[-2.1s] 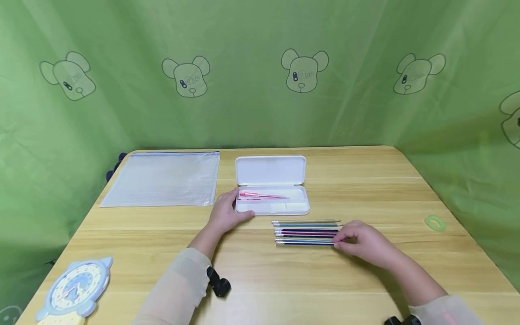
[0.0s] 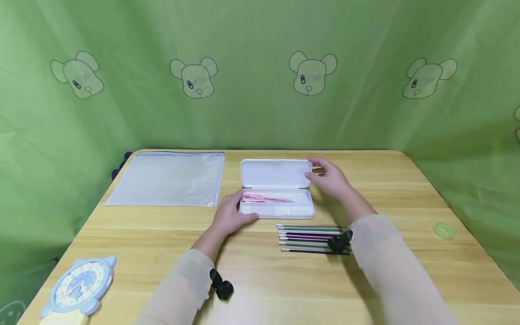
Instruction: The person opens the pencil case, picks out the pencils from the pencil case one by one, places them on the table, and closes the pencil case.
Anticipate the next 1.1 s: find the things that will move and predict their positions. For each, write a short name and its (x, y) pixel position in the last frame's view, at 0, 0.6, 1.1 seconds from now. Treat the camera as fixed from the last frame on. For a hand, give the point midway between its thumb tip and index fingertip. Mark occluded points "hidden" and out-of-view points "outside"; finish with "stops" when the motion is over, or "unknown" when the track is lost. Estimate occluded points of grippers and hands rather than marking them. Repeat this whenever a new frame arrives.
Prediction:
white plastic pencil case: (277, 190) (277, 201) (277, 202)
right hand: (319, 166) (321, 197) (319, 200)

